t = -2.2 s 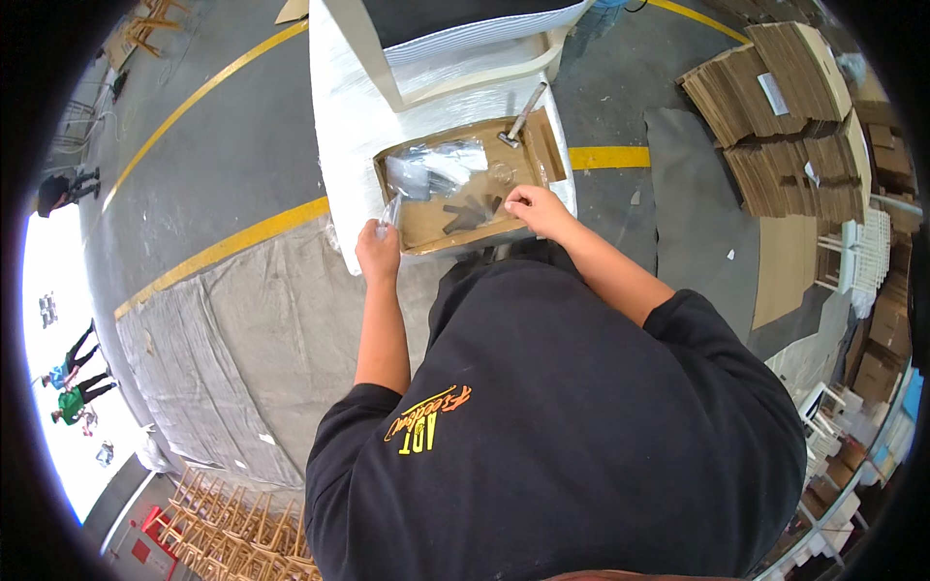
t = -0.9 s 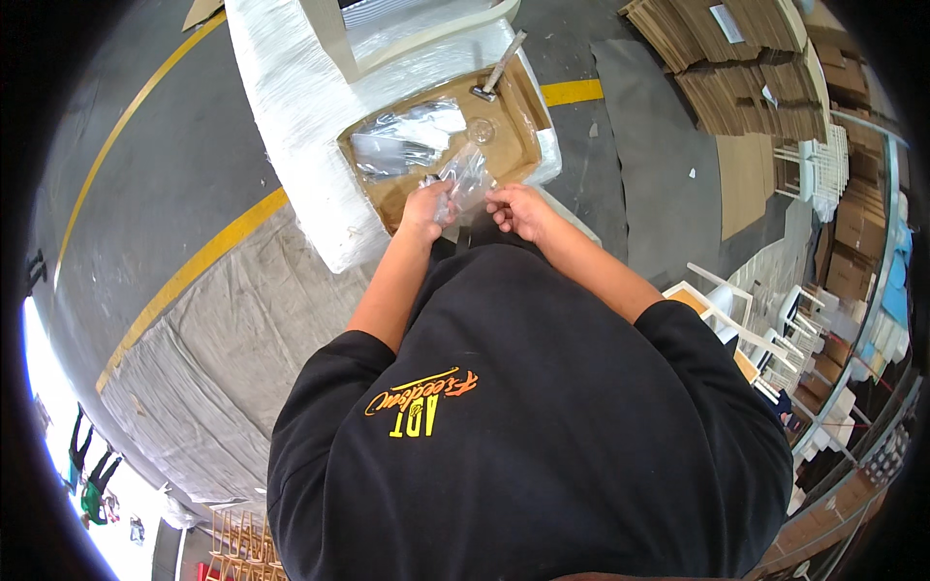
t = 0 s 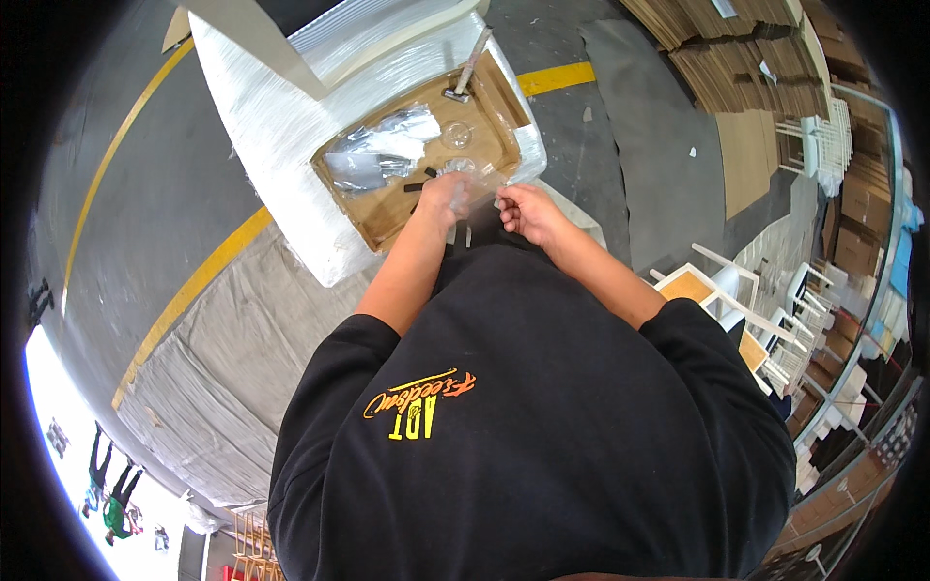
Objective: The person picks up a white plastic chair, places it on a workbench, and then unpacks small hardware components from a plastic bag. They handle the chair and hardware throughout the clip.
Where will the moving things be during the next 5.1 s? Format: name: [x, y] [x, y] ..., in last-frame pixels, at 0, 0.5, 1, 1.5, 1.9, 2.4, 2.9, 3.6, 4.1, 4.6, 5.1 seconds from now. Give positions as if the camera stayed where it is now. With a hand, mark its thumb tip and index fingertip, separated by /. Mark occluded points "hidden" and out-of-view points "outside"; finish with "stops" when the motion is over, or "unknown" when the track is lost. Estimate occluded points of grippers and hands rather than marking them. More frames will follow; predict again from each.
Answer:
clear plastic bag: [469, 189] [481, 181] [486, 182] [487, 181] [485, 178] [481, 178] [480, 179] [463, 155] [464, 157] [476, 180] [476, 182]
left hand: [468, 173]/[466, 177] [471, 169]/[472, 173] [483, 167]/[484, 171] [479, 166]/[480, 169] [482, 166]/[481, 169] [473, 166]/[473, 169] [473, 170]/[474, 173] [452, 149]/[454, 151] [459, 159]/[462, 162] [475, 168]/[476, 173] [470, 171]/[474, 175]
right hand: [498, 188]/[498, 196] [504, 181]/[508, 188] [508, 184]/[508, 188] [508, 174]/[505, 182] [506, 171]/[505, 181] [503, 172]/[501, 183] [507, 180]/[504, 190] [489, 155]/[487, 168] [498, 167]/[497, 181] [502, 173]/[503, 185] [504, 180]/[503, 188]

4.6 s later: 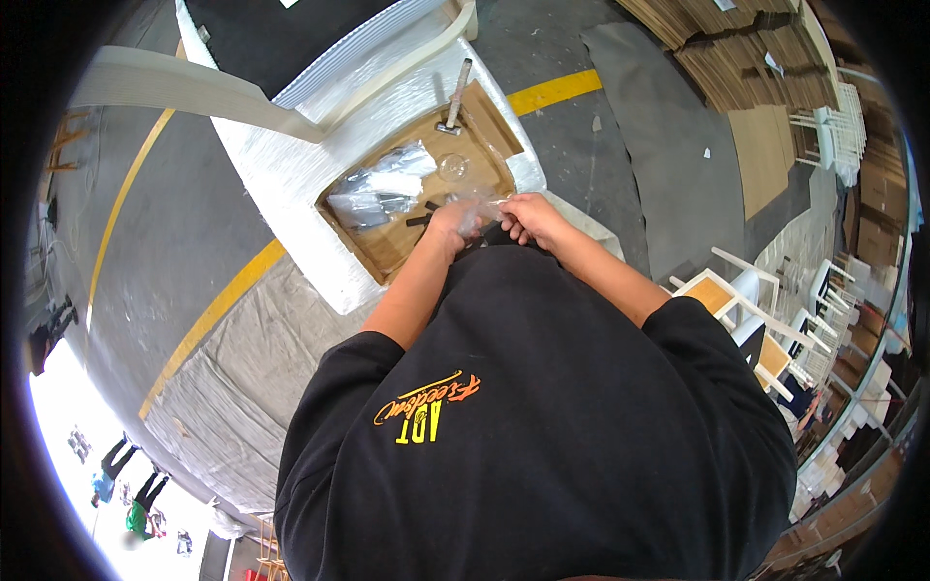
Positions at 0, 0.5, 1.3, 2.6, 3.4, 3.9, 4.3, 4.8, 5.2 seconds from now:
clear plastic bag: [475, 211] [476, 212] [476, 212] [479, 211] [372, 282] [375, 281] [348, 287] [337, 288] [343, 263]
pile of small black pads: [423, 216] [423, 216] [423, 216] [423, 216] [423, 216] [402, 244] [390, 254] stops
left hand: [475, 197]/[476, 202] [471, 200]/[474, 204] [467, 198]/[469, 201] [477, 195]/[479, 198] [367, 263]/[369, 262] [372, 265]/[370, 266] [346, 272]/[346, 267] [340, 268]/[345, 272] [348, 247]/[350, 247]
right hand: [499, 203]/[501, 215] [501, 209]/[501, 217] [502, 215]/[502, 222] [498, 215]/[503, 224] [458, 214]/[458, 221] [423, 234]/[422, 237] [383, 206]/[385, 190] [375, 200]/[377, 199] [381, 186]/[376, 181]

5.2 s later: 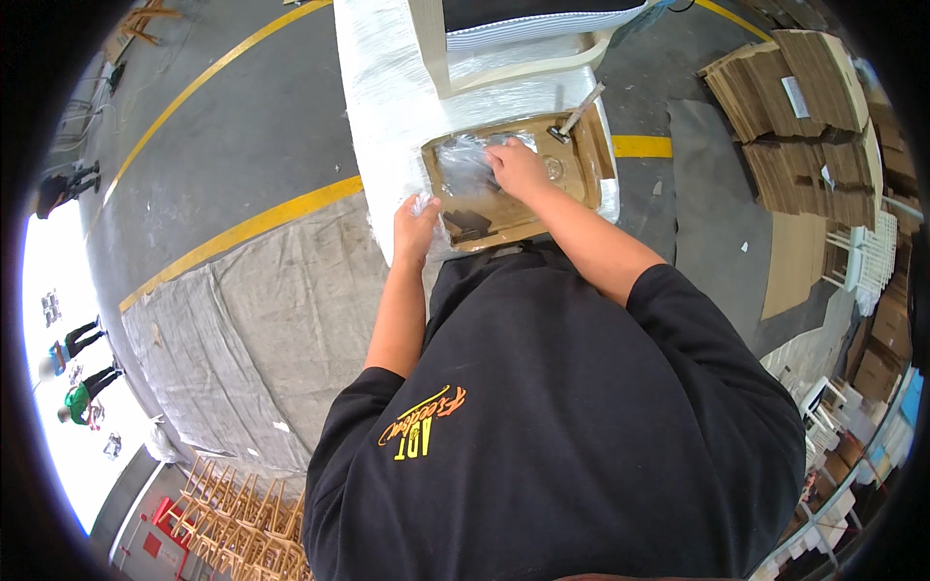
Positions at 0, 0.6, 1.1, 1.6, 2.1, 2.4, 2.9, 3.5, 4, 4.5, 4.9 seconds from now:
clear plastic bag: [424, 212] [493, 219] [536, 228] [511, 231] [532, 229] [548, 230] [551, 233] [553, 234] [551, 228] stops
clear plastic bag: [468, 167] [519, 197] [567, 217] [578, 209] [577, 212] [581, 208] [583, 207] [580, 208] stops
left hand: [437, 198]/[436, 201] [514, 192]/[510, 188] [555, 196]/[554, 197] [535, 188]/[537, 202] [560, 197]/[561, 211] [567, 197]/[567, 204] [567, 200]/[568, 206] [568, 200]/[571, 207] [574, 198]/[574, 205] [569, 198]/[570, 206] [557, 198]/[561, 206]
right hand: [487, 157]/[481, 152] [536, 203]/[533, 180] [573, 229]/[569, 233] [584, 226]/[579, 231] [584, 228]/[580, 236] [583, 234]/[584, 237] [587, 231]/[585, 218] [581, 230]/[576, 239] stops

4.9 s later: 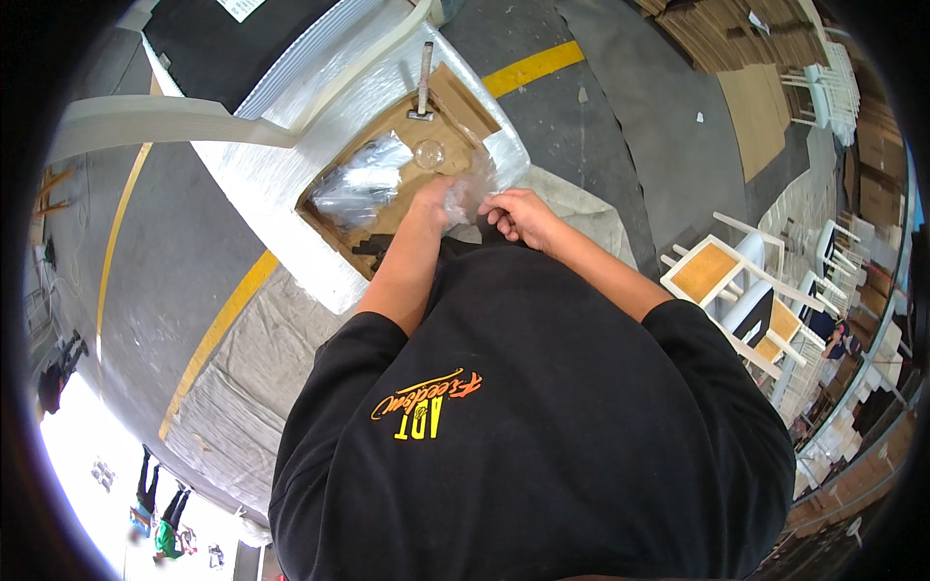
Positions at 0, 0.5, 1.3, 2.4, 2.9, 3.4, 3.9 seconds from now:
clear plastic bag: [456, 208] [459, 208] [361, 307] [358, 301] [353, 306] [376, 264] [405, 218]
clear plastic bag: hidden hidden hidden [336, 214] [352, 199] [344, 211] [418, 180]
left hand: [457, 174]/[464, 179] [467, 171]/[471, 181] [346, 274]/[348, 271] [343, 281]/[345, 273] [329, 278]/[338, 279] [340, 209]/[335, 207] [398, 176]/[402, 170]
right hand: [486, 198]/[484, 211] [484, 203]/[483, 218] [380, 205]/[377, 184] [344, 215]/[347, 208] [368, 192]/[372, 190] [349, 196]/[347, 180] [415, 193]/[416, 191]

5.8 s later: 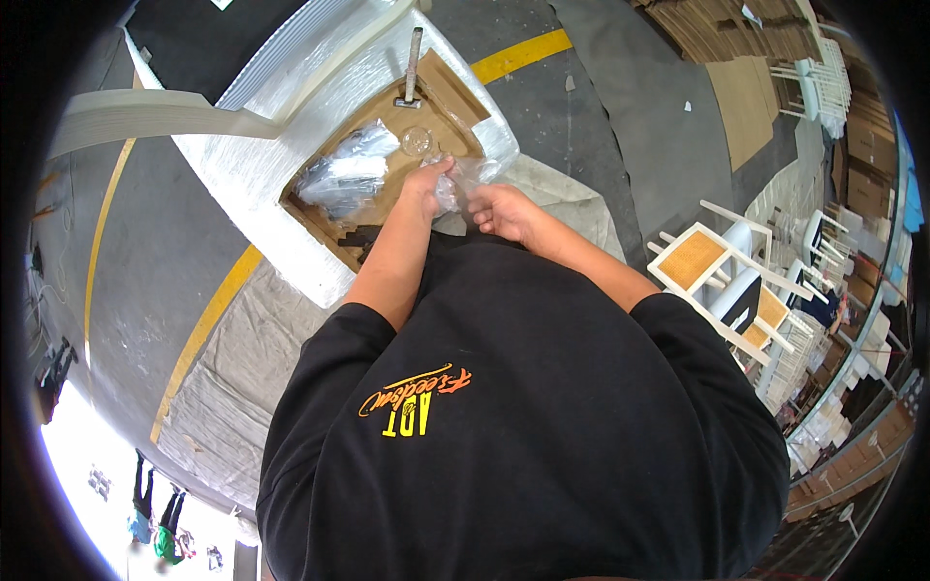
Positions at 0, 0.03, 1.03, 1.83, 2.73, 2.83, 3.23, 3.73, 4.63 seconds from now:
clear plastic bag: [445, 193] [444, 192] [442, 186] [434, 206] [335, 302] [328, 273] [335, 260] [346, 240] [443, 195]
clear plastic bag: hidden hidden hidden hidden [342, 189] [341, 187] [346, 201] [362, 205] [473, 178]
left hand: [451, 152]/[454, 159] [451, 152]/[454, 159] [448, 156]/[453, 158] [442, 153]/[456, 171] [329, 287]/[328, 284] [334, 261]/[330, 254] [331, 194]/[322, 190] [337, 201]/[341, 196] [453, 157]/[454, 160]
right hand: [467, 188]/[471, 195] [467, 187]/[470, 194] [480, 175]/[478, 186] [455, 197]/[460, 208] [364, 185]/[365, 181] [368, 183]/[367, 179] [351, 188]/[346, 176] [382, 214]/[380, 194] [465, 199]/[465, 207]

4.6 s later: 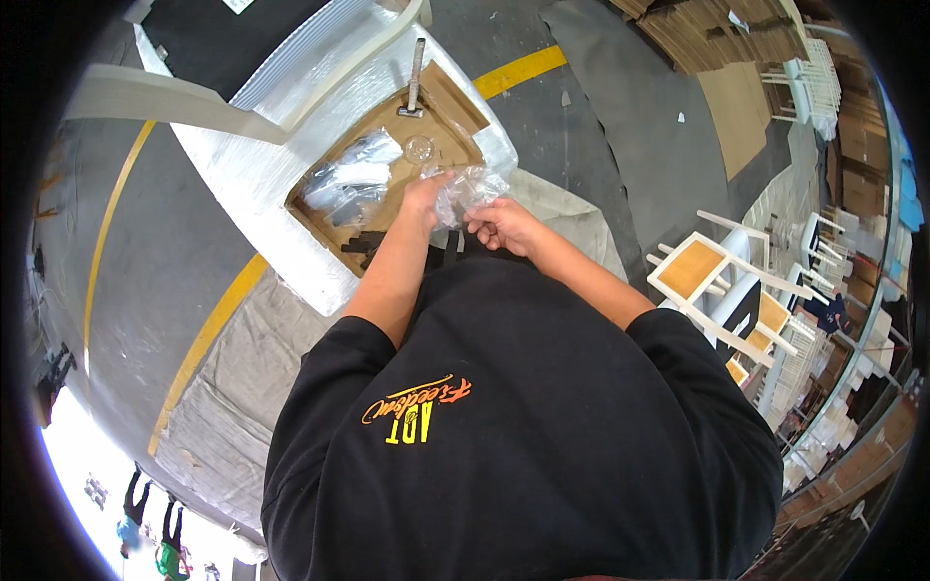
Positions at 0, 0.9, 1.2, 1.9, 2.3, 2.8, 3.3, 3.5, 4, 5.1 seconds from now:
clear plastic bag: [445, 208] [438, 201] [429, 204] [417, 248] [365, 282] [343, 319] [381, 247] [417, 214] [448, 204] [444, 198]
clear plastic bag: hidden hidden hidden hidden hidden [348, 216] [407, 194] [449, 176] [474, 181] [467, 180]
left hand: [454, 170]/[455, 173] [446, 168]/[455, 173] [433, 167]/[441, 173] [410, 201]/[432, 218] [362, 260]/[367, 253] [315, 295]/[323, 292] [369, 187]/[391, 199] [422, 167]/[426, 170] [446, 165]/[455, 168] [451, 161]/[454, 169]
right hand: [467, 209]/[466, 217] [478, 194]/[476, 211] [479, 191]/[478, 209] [432, 250]/[439, 250] [382, 275]/[383, 264] [350, 202]/[359, 194] [427, 181]/[432, 180] [468, 163]/[464, 164] [476, 201]/[475, 208] [480, 188]/[475, 206]

